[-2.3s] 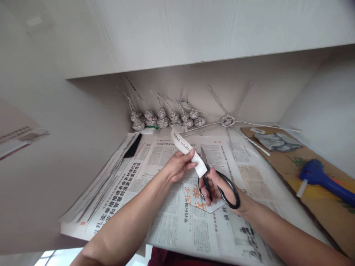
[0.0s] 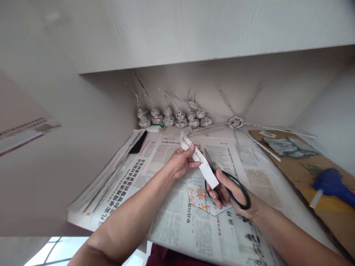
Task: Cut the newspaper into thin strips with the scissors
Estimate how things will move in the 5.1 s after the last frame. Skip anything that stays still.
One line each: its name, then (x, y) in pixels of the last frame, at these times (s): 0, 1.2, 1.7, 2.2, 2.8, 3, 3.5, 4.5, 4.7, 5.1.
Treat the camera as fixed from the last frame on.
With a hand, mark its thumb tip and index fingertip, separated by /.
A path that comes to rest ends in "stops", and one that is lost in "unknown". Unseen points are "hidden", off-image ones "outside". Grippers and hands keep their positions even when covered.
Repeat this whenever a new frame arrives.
newspaper strip: (200, 158) (202, 161) (201, 161) (202, 161) (199, 160) (200, 161) (208, 170) (204, 169) (206, 173) (211, 181)
left hand: (195, 146)/(199, 148) (198, 148)/(199, 149) (203, 155)/(200, 151) (204, 155)/(199, 151) (192, 144)/(195, 145) (197, 149)/(196, 147) (210, 160)/(205, 154) (195, 148)/(194, 144) unknown
right hand: (215, 168)/(209, 190) (215, 170)/(214, 191) (215, 169)/(213, 193) (217, 170)/(216, 192) (212, 171)/(215, 191) (213, 170)/(214, 190) (219, 167)/(216, 194) (212, 172)/(211, 191) stops

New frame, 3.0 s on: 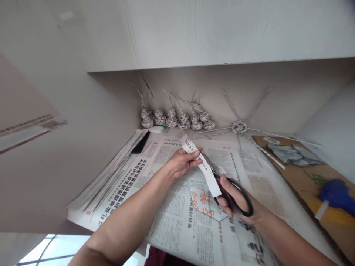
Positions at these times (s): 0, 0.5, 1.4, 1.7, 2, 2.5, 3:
newspaper strip: (204, 165) (211, 174) (207, 173) (209, 178) (214, 186) (209, 183) (216, 197)
left hand: (201, 153)/(200, 150) (214, 165)/(209, 158) (198, 151)/(198, 147) unknown

